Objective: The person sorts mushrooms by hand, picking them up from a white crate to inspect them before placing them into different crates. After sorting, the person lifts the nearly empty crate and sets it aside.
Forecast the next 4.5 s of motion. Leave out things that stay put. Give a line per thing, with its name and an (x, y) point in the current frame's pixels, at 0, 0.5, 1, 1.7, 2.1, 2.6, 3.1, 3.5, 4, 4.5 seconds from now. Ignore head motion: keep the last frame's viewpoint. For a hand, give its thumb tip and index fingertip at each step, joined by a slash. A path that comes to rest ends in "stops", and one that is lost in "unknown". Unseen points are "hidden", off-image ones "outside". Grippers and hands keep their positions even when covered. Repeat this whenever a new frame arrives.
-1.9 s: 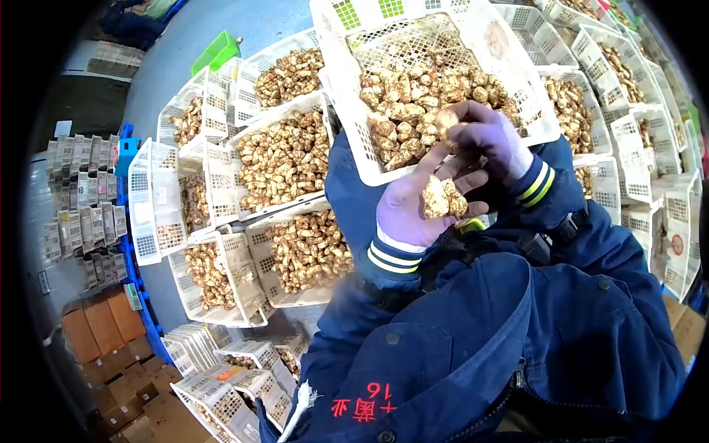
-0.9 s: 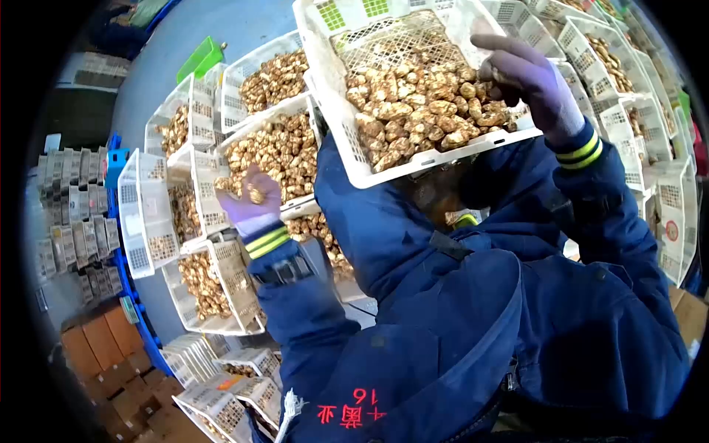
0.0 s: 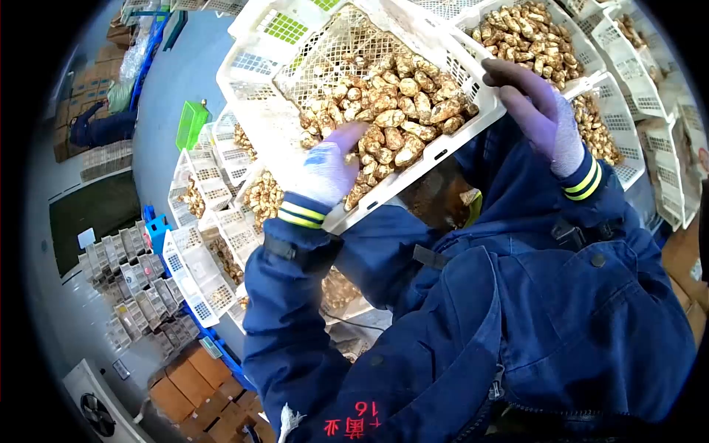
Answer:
white plastic crate of mushrooms: (360, 97) (328, 111) (308, 124) (353, 112) (364, 84) (362, 75) (375, 70) (376, 60) (368, 77) (370, 73)
handful of brown mushrooms: (309, 206) (247, 190) (210, 180) hidden hidden hidden hidden hidden hidden hidden
handful of brown mushrooms: hidden hidden hidden hidden hidden hidden (371, 91) (342, 87) (298, 85) (347, 71)
left hand: (354, 157)/(367, 126) (362, 178)/(365, 150) (185, 182)/(201, 166) (645, 130)/(594, 51) (350, 84)/(348, 69) (374, 114)/(374, 100) (378, 83)/(376, 77) (428, 106)/(406, 92) (260, 76)/(301, 54) (301, 44)/(356, 37)
right hand: (506, 91)/(489, 66) (489, 106)/(469, 77) (434, 97)/(418, 73) (483, 167)/(466, 142) (500, 71)/(496, 40) (462, 71)/(460, 40) stops

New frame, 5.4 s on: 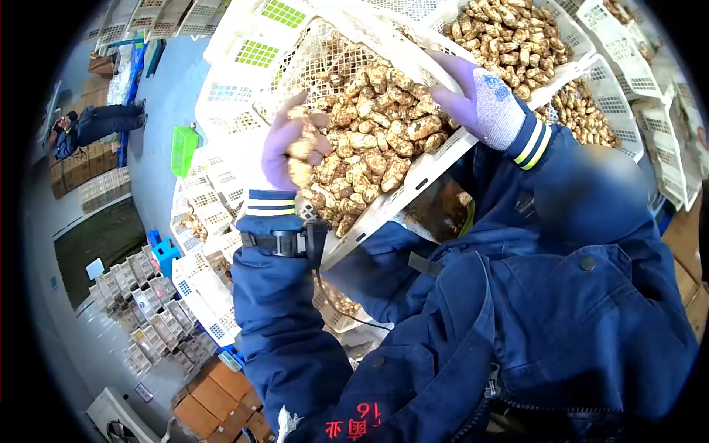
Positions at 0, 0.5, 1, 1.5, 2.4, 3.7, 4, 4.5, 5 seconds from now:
white plastic crate of mushrooms: (338, 114) (338, 106) (318, 138) (331, 134) (385, 105) (371, 77) (380, 80) (368, 97) (344, 127)
handful of brown mushrooms: (300, 150) (239, 190) (208, 215) (218, 236) hidden hidden hidden hidden hidden
left hand: (292, 124)/(305, 95) (370, 145)/(357, 130) (209, 210)/(200, 199) (220, 232)/(211, 227) (277, 210)/(267, 203) (352, 289)/(348, 280) (336, 307)/(337, 301) (331, 297)/(331, 288) (318, 288)/(315, 282)
right hand: (434, 90)/(429, 55) (437, 88)/(431, 51) (436, 88)/(434, 52) (442, 82)/(441, 50) (471, 72)/(473, 53) (489, 46)/(474, 37) (489, 45)/(471, 34) (463, 60)/(461, 46) (439, 83)/(445, 58)

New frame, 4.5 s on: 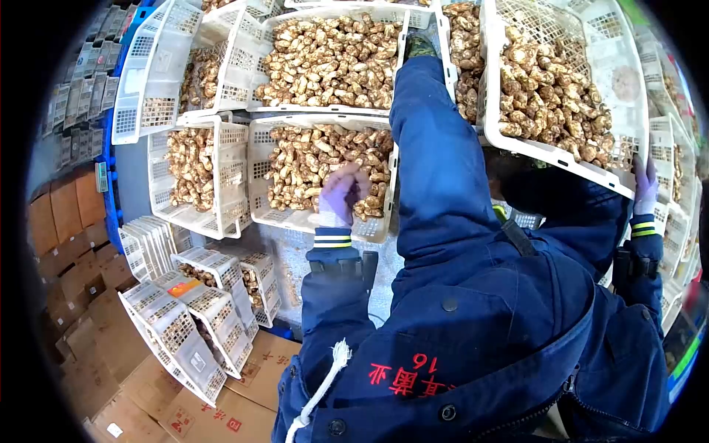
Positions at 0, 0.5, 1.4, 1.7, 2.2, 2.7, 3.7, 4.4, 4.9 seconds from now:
white plastic crate of mushrooms: (559, 86) (549, 81) (564, 75) (565, 79) (563, 75) (565, 73) (567, 69) (567, 68) (558, 68)
pair of brown mushrooms: hidden hidden (585, 91) (584, 59) (577, 72) hidden hidden (626, 105) (622, 155)
thick pale mushroom: hidden hidden hidden hidden hidden hidden hidden (636, 105) (647, 152)
left hand: (348, 174)/(357, 164) (343, 149)/(344, 141) (585, 99)/(586, 87) (588, 71)/(584, 59) (562, 77)/(575, 80) (583, 86)/(596, 88) (588, 125)/(591, 114) (646, 96)/(634, 102) (643, 92)/(635, 131)
right hand: (638, 160)/(637, 153) (637, 158)/(639, 151) (645, 169)/(646, 152) (649, 165)/(648, 149) (647, 165)/(643, 150) (646, 164)/(643, 149) (648, 165)/(644, 150) (648, 166)/(644, 150) (652, 183)/(665, 155)

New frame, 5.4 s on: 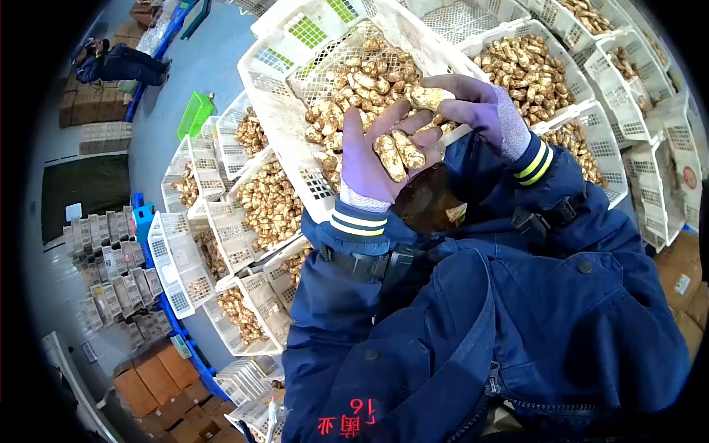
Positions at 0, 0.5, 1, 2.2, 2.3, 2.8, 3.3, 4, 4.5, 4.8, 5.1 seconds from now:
white plastic crate of mushrooms: (363, 94) (363, 94) (363, 94) (363, 94) (363, 94) (368, 108) (367, 94) (370, 92) (370, 95) (370, 92) (365, 97)
pair of brown mushrooms: (399, 154) (383, 153) (381, 152) (249, 237) (250, 233) hidden hidden hidden hidden hidden hidden
thick pale mushroom: (430, 99) (408, 112) (406, 122) hidden hidden hidden hidden hidden hidden hidden hidden
handful of small mushrooms: hidden hidden hidden hidden hidden hidden hidden hidden (373, 86) (343, 84) (320, 84)
left hand: (349, 110)/(404, 107) (359, 142)/(366, 100) (363, 148)/(362, 114) (238, 228)/(230, 217) (239, 225)/(229, 223) (202, 205)/(199, 196) (385, 113)/(391, 105) (414, 117)/(397, 111) (379, 56)/(387, 72) (406, 110)/(408, 99) (318, 66)/(329, 63)
right hand: (444, 106)/(426, 86) (421, 129)/(409, 98) (417, 136)/(405, 106) (421, 91)/(411, 75) (422, 88)/(412, 72) (449, 70)/(449, 42) (461, 81)/(456, 49) stops

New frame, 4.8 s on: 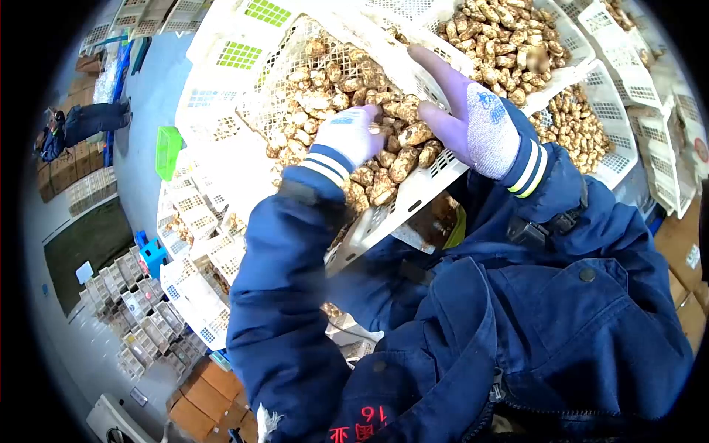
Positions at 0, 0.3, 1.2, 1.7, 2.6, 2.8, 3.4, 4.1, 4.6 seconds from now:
white plastic crate of mushrooms: (327, 113) (322, 120) (325, 112) (323, 112) (316, 100) (318, 100) (325, 108) (323, 116) (324, 120)
handful of small mushrooms: (284, 138) (258, 144) (273, 102) (284, 77) (634, 40) hidden hidden hidden hidden
left hand: (373, 132)/(374, 115) (247, 124)/(260, 110) (363, 144)/(361, 125) (291, 53)/(291, 41) (660, 85)/outside (543, 15)/outside (317, 61)/(317, 57) (299, 95)/(307, 78) (276, 122)/(277, 118)
right hand: (428, 105)/(419, 50) (432, 108)/(419, 53) (431, 106)/(420, 52) (429, 105)/(417, 48) (437, 108)/(430, 64) (436, 99)/(428, 48) (431, 102)/(419, 44) (431, 101)/(421, 50) (426, 106)/(419, 50)

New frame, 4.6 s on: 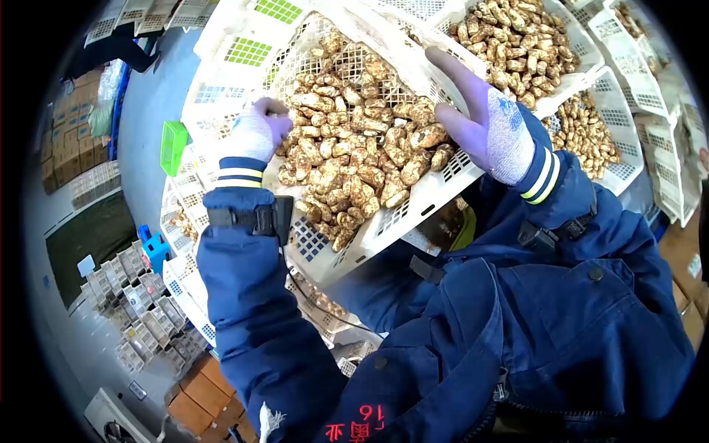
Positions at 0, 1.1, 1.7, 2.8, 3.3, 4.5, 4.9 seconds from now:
handful of small mushrooms: hidden hidden hidden hidden (248, 139) hidden (260, 99)
left hand: (286, 120)/(287, 116) (292, 82)/(288, 66) (354, 98)/(335, 100) (314, 137)/(326, 124) (246, 117)/(245, 93) (283, 134)/(286, 119) (238, 74)/(254, 50)

